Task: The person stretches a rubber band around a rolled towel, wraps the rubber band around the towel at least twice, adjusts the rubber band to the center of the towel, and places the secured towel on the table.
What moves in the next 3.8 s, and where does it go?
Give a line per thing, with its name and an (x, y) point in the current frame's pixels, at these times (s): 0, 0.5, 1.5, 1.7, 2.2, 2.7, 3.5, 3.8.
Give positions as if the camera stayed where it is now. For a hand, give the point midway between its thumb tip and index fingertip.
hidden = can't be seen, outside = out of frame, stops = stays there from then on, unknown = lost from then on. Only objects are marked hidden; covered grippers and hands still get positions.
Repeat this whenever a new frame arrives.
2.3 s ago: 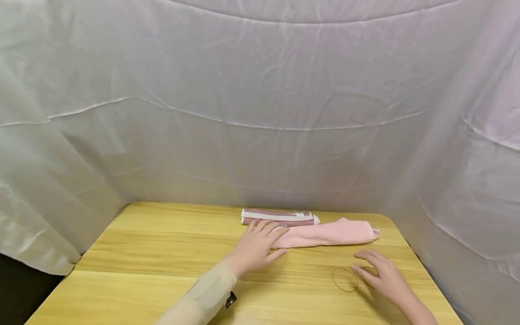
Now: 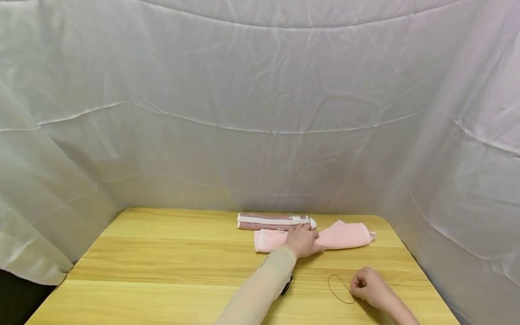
rolled pink towel: (314, 238) (315, 241) (315, 244) (314, 245) (312, 247) (307, 248) (300, 248) (300, 248)
thin brown rubber band: hidden hidden (370, 272) (375, 271) (382, 262) (383, 266) (371, 261) (364, 259)
thin brown rubber band: (341, 289) (345, 288) (371, 281) stops
left hand: (322, 244) (325, 249) (323, 246) (322, 250) (323, 250) (317, 249) (310, 243) (309, 243)
right hand: (354, 290) (359, 282) (377, 264) (383, 262) (386, 255) (392, 250) (376, 250) (363, 243)

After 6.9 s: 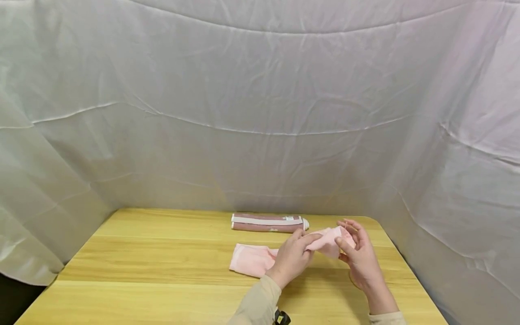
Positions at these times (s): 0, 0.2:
right hand: (340, 230) (331, 237)

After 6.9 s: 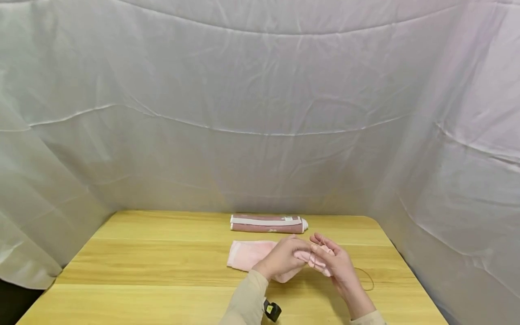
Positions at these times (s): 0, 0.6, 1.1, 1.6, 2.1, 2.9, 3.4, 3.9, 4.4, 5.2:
rolled pink towel: (283, 262) (283, 268) (282, 267) (284, 264) (287, 263) (297, 258) (292, 259) (290, 258) (285, 258) (283, 261)
thin brown rubber band: (313, 254) (309, 254) (308, 252) (309, 244) (313, 243) (323, 243) (322, 246) (320, 246) (317, 245) hidden
left hand: (314, 255) (311, 254) (306, 250) (307, 242) (309, 241) (300, 249) (296, 248) (302, 245) (315, 247) (305, 240)
right hand: (315, 241) (308, 253) (312, 253) (317, 247) (324, 243) (334, 242) (333, 246) (331, 245) (329, 244) (325, 237)

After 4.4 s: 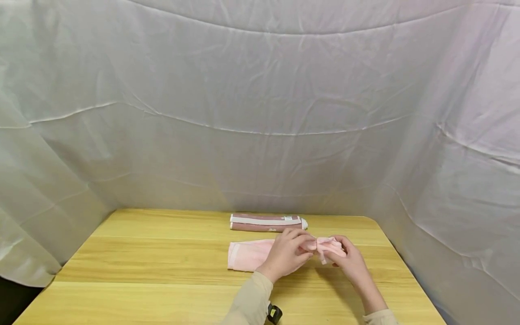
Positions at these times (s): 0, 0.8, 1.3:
left hand: (315, 247) (305, 239) (300, 226)
right hand: (328, 244) (324, 237) (313, 245)

